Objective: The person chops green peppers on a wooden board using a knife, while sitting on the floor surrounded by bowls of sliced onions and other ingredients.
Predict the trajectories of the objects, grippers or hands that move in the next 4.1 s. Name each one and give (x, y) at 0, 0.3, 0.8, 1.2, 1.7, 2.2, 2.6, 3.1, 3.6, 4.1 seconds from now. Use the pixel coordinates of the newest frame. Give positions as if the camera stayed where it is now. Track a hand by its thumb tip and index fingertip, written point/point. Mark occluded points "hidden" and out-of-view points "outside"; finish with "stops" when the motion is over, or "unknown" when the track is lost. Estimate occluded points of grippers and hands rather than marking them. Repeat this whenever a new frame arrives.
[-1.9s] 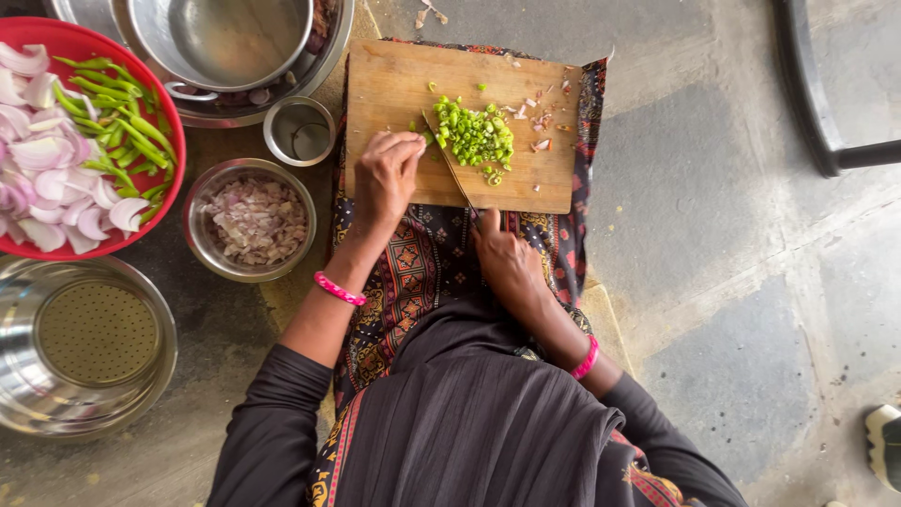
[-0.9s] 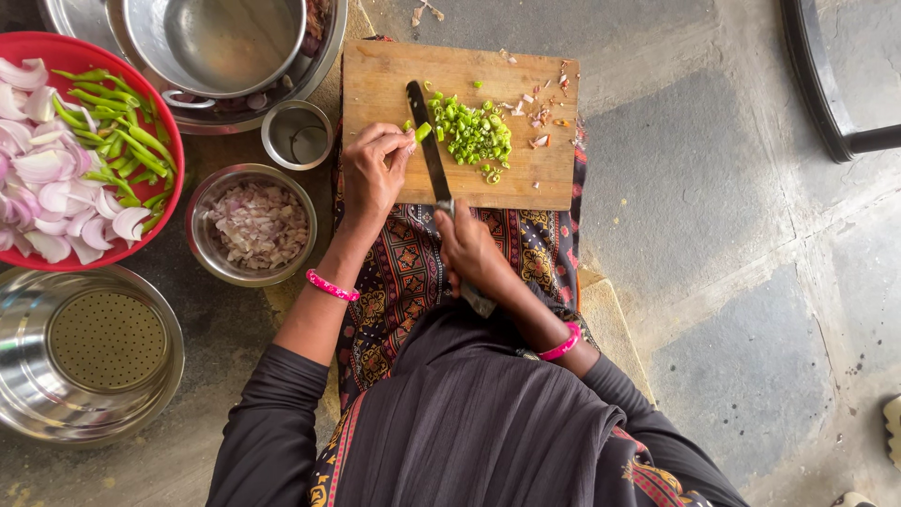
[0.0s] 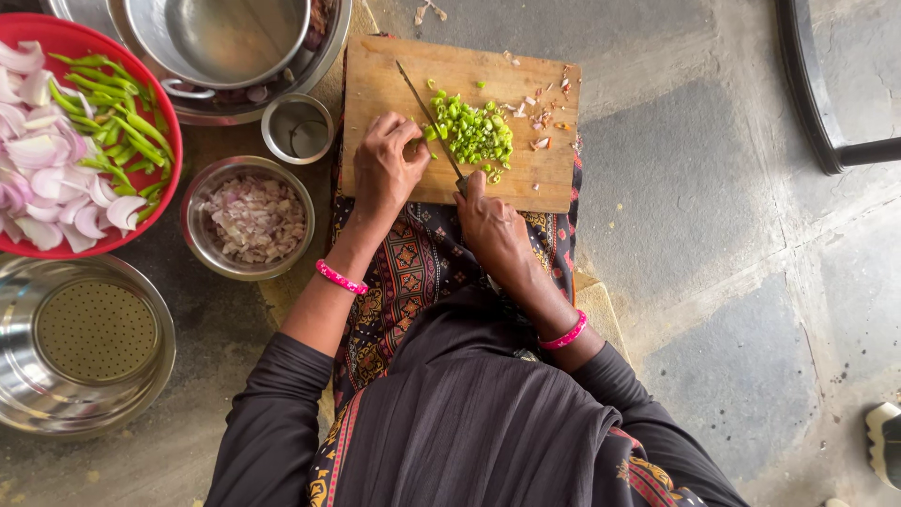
black kitchen knife: (443, 144) (454, 174) (442, 147) (467, 184) (447, 169) (439, 148) (461, 185) (439, 156) (441, 147) (449, 186)
right hand: (456, 195)/(476, 192) (470, 224)/(486, 222) (458, 197)/(476, 193) (483, 235)/(502, 232) (462, 216)/(479, 212) (456, 199)/(473, 195) (480, 235)/(499, 233) (446, 211)/(456, 204) (441, 189)/(449, 200) (459, 236)/(469, 240)

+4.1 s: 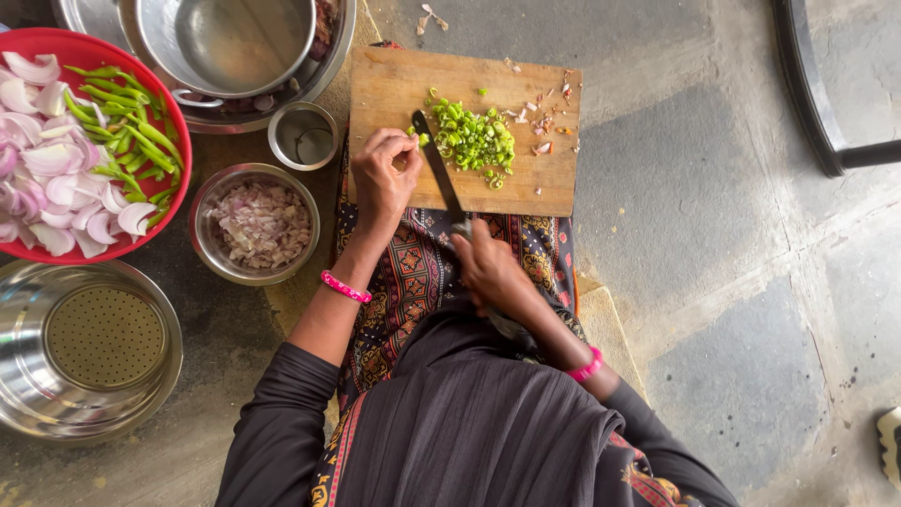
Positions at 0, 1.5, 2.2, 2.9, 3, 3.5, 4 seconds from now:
black kitchen knife: (448, 190) (439, 173) (429, 156) (453, 178) (439, 167) (431, 166) (461, 203)
right hand: (458, 239)/(468, 243) (451, 219)/(470, 216) (445, 205)/(463, 203) (468, 228)/(488, 224) (453, 216)/(472, 212) (444, 216)/(465, 213) (477, 251)/(495, 248)

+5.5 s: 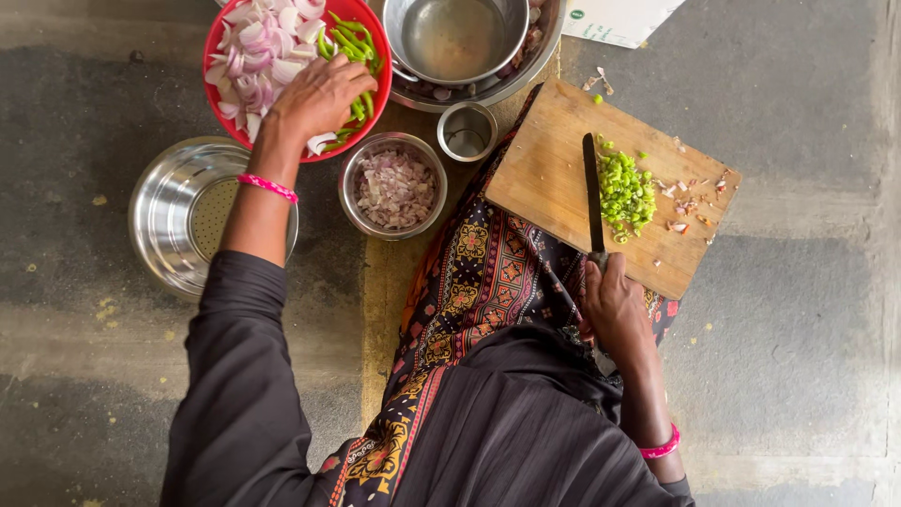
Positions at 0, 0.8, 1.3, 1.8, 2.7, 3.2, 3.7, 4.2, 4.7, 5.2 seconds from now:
black kitchen knife: (594, 221) (596, 209) (640, 212) (647, 217) (598, 196) (611, 219) (588, 212) (595, 185) (601, 234) (584, 192)
bunch of green chilies: (355, 76) (536, 133) (581, 175) (574, 180) (590, 178) (592, 174) (589, 174) stops
left hand: (337, 99)/(371, 84) (519, 143)/(527, 126) (575, 192)/(581, 169) (571, 165)/(577, 162) (578, 188)/(586, 173) (581, 178)/(583, 171) (578, 174)/(580, 170) stops
right hand: (588, 261)/(601, 279) (590, 272)/(601, 265) (630, 264)/(641, 279) (635, 268)/(646, 281) (593, 240)/(608, 245) (605, 282)/(622, 282) (580, 261)/(598, 264) (590, 234)/(607, 238) (600, 286)/(617, 291) (578, 244)/(595, 247)

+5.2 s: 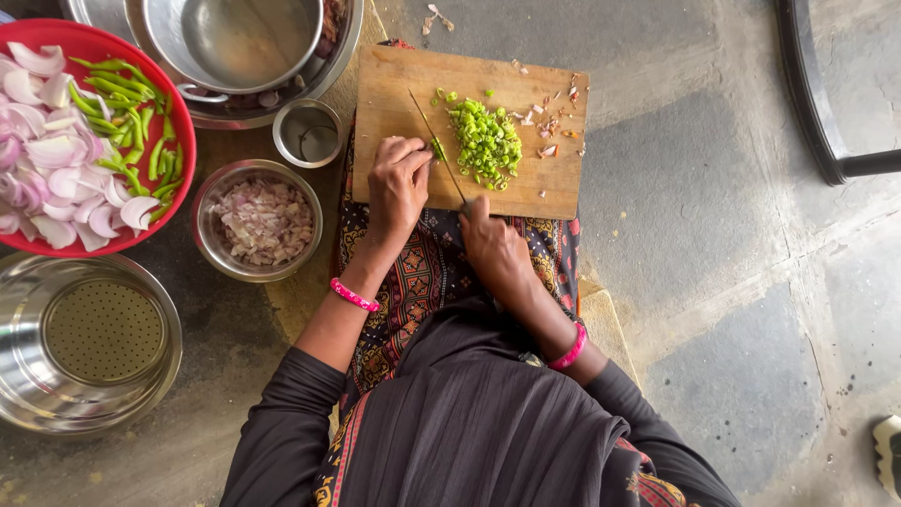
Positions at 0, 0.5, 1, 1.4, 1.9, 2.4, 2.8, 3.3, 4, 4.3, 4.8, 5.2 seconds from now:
black kitchen knife: (448, 166) (454, 171) (461, 202) (471, 201) (464, 176) (443, 163) (449, 179) (438, 163) (460, 184) (432, 158) (465, 206) (469, 182)
right hand: (461, 220)/(480, 217) (469, 226)/(488, 225) (478, 256)/(499, 251) (487, 254)/(507, 254) (480, 235)/(492, 234) (459, 215)/(477, 214) (469, 236)/(487, 235) (454, 210)/(473, 210) (476, 236)/(494, 236) (451, 206)/(469, 205) (484, 252)/(501, 253) (488, 241)/(506, 237)

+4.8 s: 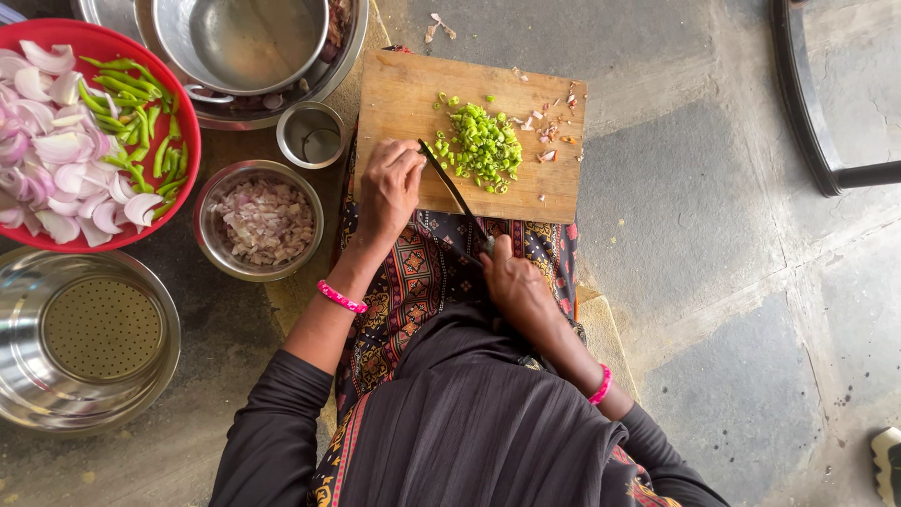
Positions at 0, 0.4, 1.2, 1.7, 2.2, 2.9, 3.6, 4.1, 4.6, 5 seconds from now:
black kitchen knife: (466, 210) (471, 185) (437, 165) (462, 190) (440, 178) (725, 480) (726, 468) (478, 172) (439, 160) (439, 174)
bunch of green chilies: (424, 152) (425, 157) (422, 153) (423, 153) (424, 156) hidden hidden (450, 149) (427, 152) (428, 159)
left hand: (421, 160)/(418, 160) (420, 151)/(421, 145) (419, 162)/(418, 155) (419, 160)/(420, 158) (420, 161)/(420, 158) (713, 447)/(712, 441) (694, 411)/(690, 407) (450, 159)/(450, 157) (425, 158)/(424, 156) (425, 161)/(423, 159)
right hand: (484, 256)/(500, 257) (489, 245)/(507, 242) (452, 216)/(471, 217) (481, 248)/(497, 247) (457, 229)/(475, 229) (597, 368)/(592, 363) (590, 351)/(591, 350) (488, 232)/(503, 232) (454, 212)/(470, 213) (451, 225)/(470, 225)

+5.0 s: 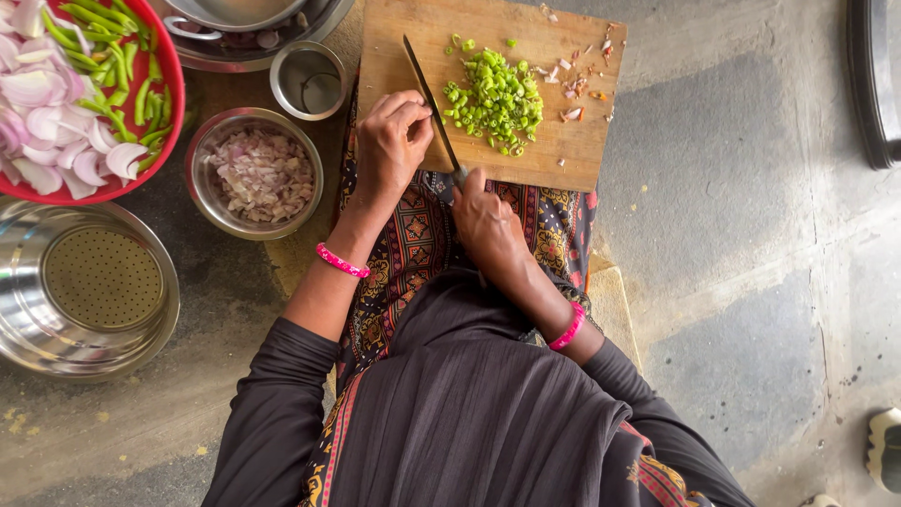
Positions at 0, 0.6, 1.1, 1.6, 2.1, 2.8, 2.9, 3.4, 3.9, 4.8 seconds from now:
black kitchen knife: (442, 131) (498, 151) (461, 142) (467, 148) (449, 162) (458, 153) (462, 151) (488, 136) (518, 140) (511, 143)
bunch of green chilies: hidden hidden hidden hidden (24, 16) outside (96, 2) (237, 14) (441, 122) (443, 131)
left hand: (426, 117)/(423, 114) (420, 80)/(424, 72) (214, 129)/(217, 116) (58, 129)/(33, 114) (27, 51)/outside (80, 15)/outside (69, 8)/outside (232, 23)/(222, 6) (443, 152)/(444, 94) (431, 140)/(438, 120)
right hand: (453, 190)/(474, 190) (515, 224)/(527, 224) (482, 209)/(500, 206) (479, 218)/(501, 213) (464, 224)/(488, 224) (473, 219)/(493, 216) (477, 218)/(497, 215) (503, 211)/(517, 201) (527, 206)/(547, 200) (521, 209)/(541, 204)

